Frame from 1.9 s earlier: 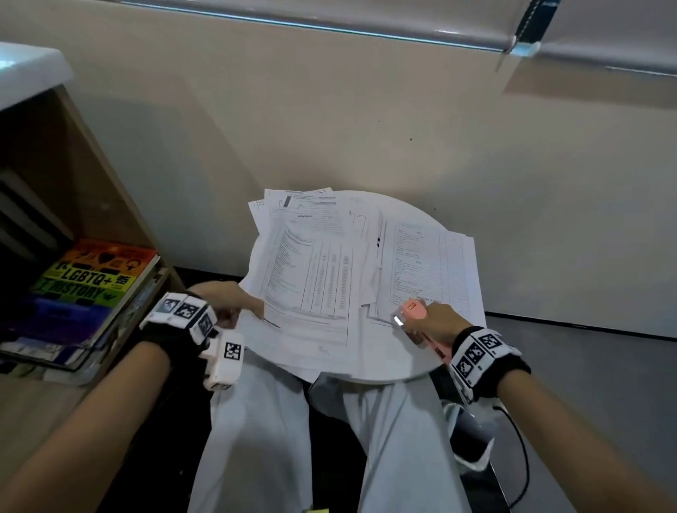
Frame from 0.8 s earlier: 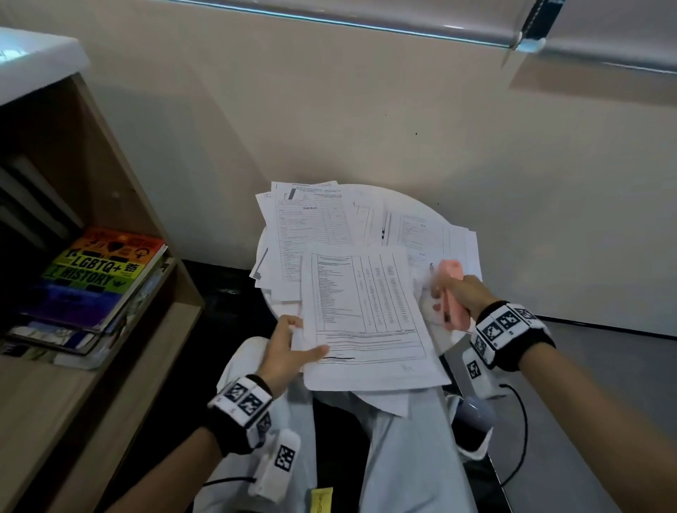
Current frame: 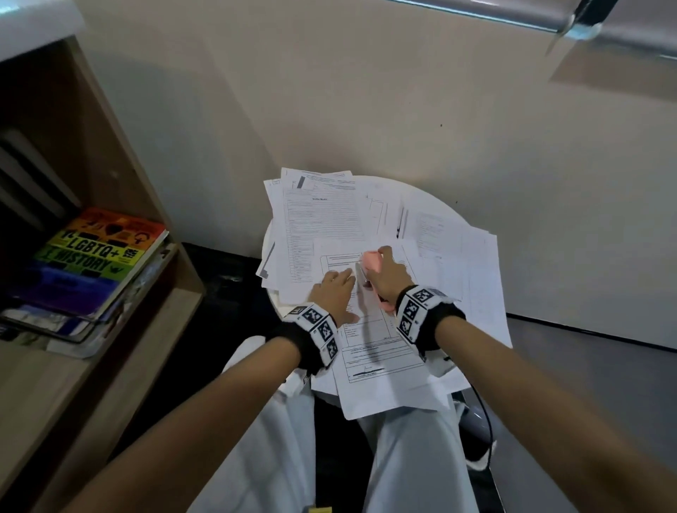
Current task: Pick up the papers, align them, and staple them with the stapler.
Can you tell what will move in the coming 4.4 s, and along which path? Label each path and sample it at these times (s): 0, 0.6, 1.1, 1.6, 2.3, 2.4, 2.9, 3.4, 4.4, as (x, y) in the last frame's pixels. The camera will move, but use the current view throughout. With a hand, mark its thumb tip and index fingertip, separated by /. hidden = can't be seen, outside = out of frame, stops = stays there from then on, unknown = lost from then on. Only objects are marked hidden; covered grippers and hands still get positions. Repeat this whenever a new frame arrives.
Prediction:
pink stapler: (377, 274) (372, 264) (372, 257) (419, 284) (403, 278) (391, 275) (424, 278) (416, 269) (489, 304)
left hand: (358, 316)/(352, 275) (353, 320)/(355, 271) (354, 320)/(357, 272) (370, 303)/(351, 260) (382, 312)/(366, 265) (381, 310)/(366, 269) (376, 316)/(391, 270) (377, 305)/(401, 271) (469, 307)/(461, 295)
right hand: (366, 267)/(377, 256) (369, 272)/(375, 249) (367, 260)/(378, 247) (406, 279)/(421, 272) (393, 276)/(404, 264) (385, 274)/(393, 263) (414, 274)/(429, 268) (412, 267)/(427, 258) (478, 306)/(497, 284)

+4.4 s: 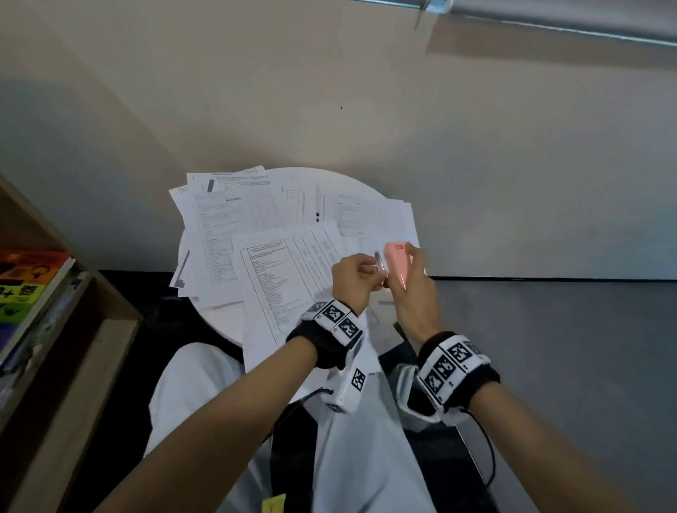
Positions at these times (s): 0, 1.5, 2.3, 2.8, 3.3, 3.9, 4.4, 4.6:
pink stapler: (399, 267) (544, 453) (361, 285) (367, 295) (373, 291) (385, 284) (375, 286) (375, 235)
set of printed sheets with signed table form: (299, 301) (299, 301) (309, 303) (320, 308) (323, 312) (315, 332) (312, 307) (304, 229)
left hand: (383, 273)/(376, 264) (461, 383)/(459, 390) (282, 305)/(241, 286) (283, 304)/(263, 288) (282, 296)/(288, 268) (276, 288)/(265, 268) (275, 253)/(273, 258) (244, 205)/(217, 190)
right hand: (389, 271)/(403, 247) (529, 441)/(552, 426) (341, 304)/(365, 288) (351, 314)/(367, 302) (358, 306)/(368, 296) (367, 298)/(371, 298) (357, 299)/(374, 277) (343, 252)/(355, 226)

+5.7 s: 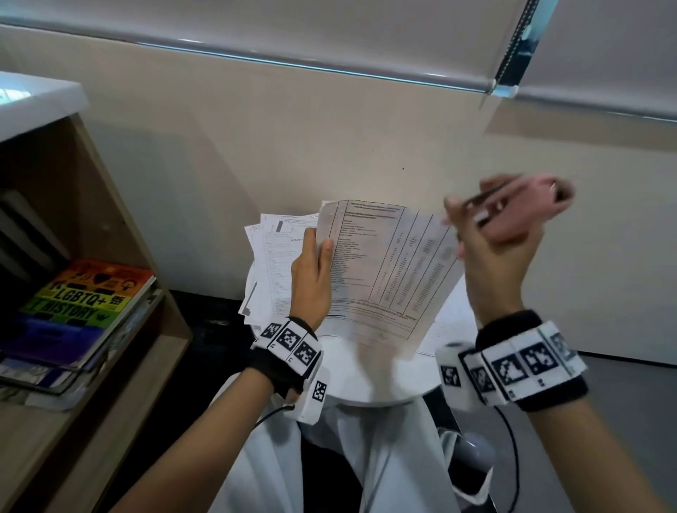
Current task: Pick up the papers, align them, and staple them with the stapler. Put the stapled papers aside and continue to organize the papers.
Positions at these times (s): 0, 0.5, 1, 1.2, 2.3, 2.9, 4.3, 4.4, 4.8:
pink stapler: (518, 208) (376, 163) (351, 181) (379, 177) (458, 318) (432, 291) (425, 274) (390, 294) (348, 308)
set of printed sheets with signed table form: (386, 275) (373, 265) (392, 257) (362, 267) (409, 320) (417, 298) (434, 298) stops
set of printed sheets titled Buffet Meals: (284, 264) (284, 264) (284, 264) (284, 264) (284, 264) (313, 266) (358, 363) (358, 361) (343, 357)
left hand: (330, 235)/(335, 232) (322, 240)/(328, 239) (326, 243)/(328, 245) (318, 230)/(322, 230) (353, 269)/(347, 266) (302, 303)/(256, 287) (327, 364)/(317, 320) (326, 358)/(315, 340) (327, 344)/(324, 302)
right hand: (446, 196)/(476, 187) (360, 139)/(358, 148) (323, 156)/(323, 179) (358, 156)/(368, 153) (444, 309)/(445, 318) (415, 286)/(423, 298) (410, 272)/(420, 264) (381, 286)/(382, 285) (340, 301)/(352, 295)

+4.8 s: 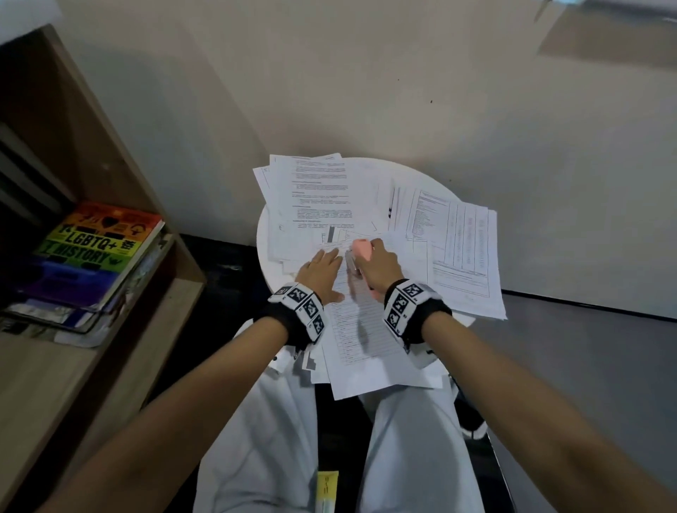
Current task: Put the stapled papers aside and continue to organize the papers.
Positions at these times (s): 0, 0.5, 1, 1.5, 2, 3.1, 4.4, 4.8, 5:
pink stapler: (364, 259) (360, 248) (356, 238) (410, 248) (411, 253) (413, 236) (628, 512) hidden hidden
set of printed sheets titled Buffet Meals: (365, 317) (361, 318) (361, 312) (380, 312) (386, 313) (388, 314) (368, 305) stops
left hand: (342, 295)/(339, 252) (342, 300)/(341, 258) (343, 299)/(342, 260) (363, 281)/(344, 249) (380, 295)/(390, 254) (380, 295)/(388, 258) (505, 403)/(498, 405) unknown
right hand: (356, 252)/(368, 245) (353, 246)/(368, 241) (349, 250)/(365, 231) (401, 243)/(416, 243) (403, 249)/(419, 248) (407, 233)/(421, 232) (615, 509)/(636, 494) unknown

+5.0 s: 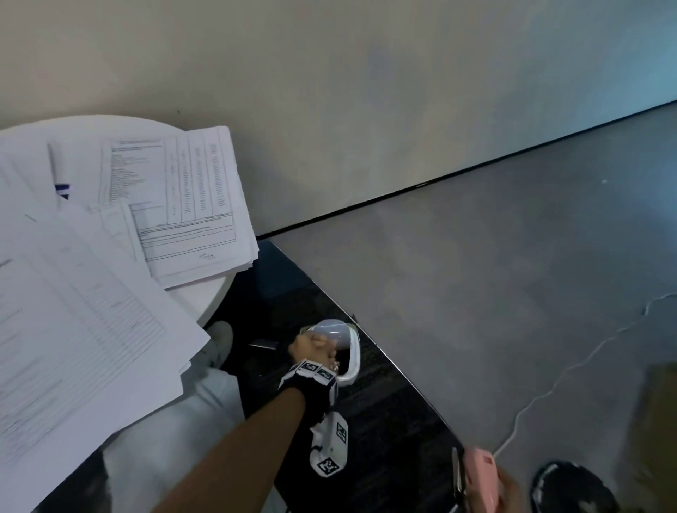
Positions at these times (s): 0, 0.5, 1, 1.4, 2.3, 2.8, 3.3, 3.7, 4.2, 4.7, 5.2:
pink stapler: hidden hidden (93, 271) (103, 258) (120, 260) (122, 262) (23, 200) outside outside outside outside
set of printed sheets titled Buffet Meals: (64, 344) (64, 344) (75, 346) (89, 338) (106, 318) (109, 321) outside outside outside outside outside

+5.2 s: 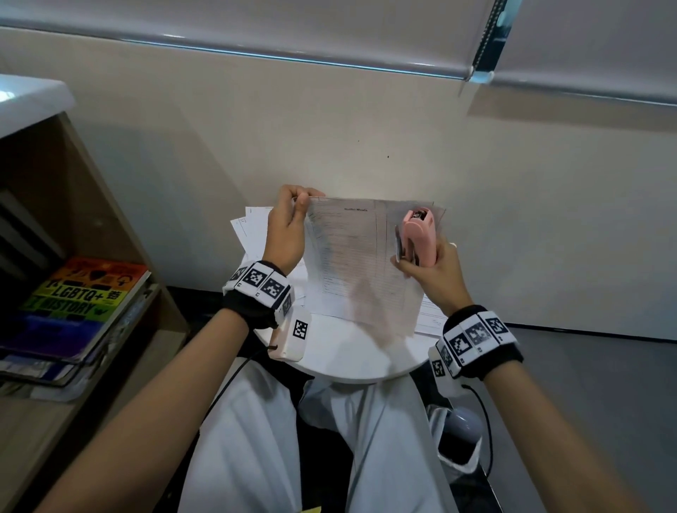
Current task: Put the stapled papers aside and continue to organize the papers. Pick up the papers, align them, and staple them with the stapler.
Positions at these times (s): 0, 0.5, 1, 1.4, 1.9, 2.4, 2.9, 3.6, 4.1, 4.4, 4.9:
pink stapler: (418, 237) (436, 222) (450, 228) (492, 174) (387, 130) (360, 141) (455, 181) (457, 321) (458, 285) (440, 279) (402, 299)
set of printed sheets titled Buffet Meals: (365, 264) (369, 240) (377, 262) (384, 251) (376, 245) (394, 235) (357, 246) (370, 305) (417, 286) (410, 282) (414, 277)
left hand: (304, 193)/(310, 200) (322, 194)/(321, 187) (342, 211)/(330, 203) (331, 186)/(325, 192) (329, 192)/(326, 197) (335, 198)/(327, 190) (301, 172)/(303, 179) (310, 224)/(312, 227) (285, 278)/(254, 274) (288, 279)/(250, 274) (288, 279)/(245, 271)
right hand: (393, 261)/(408, 242) (402, 242)/(416, 226) (412, 247)/(426, 228) (440, 178)/(466, 169) (366, 111)/(368, 120) (330, 127)/(342, 125) (429, 172)/(503, 136) (445, 307)/(425, 306) (445, 279)/(445, 289) (424, 275)/(439, 285) (387, 301)/(407, 300)

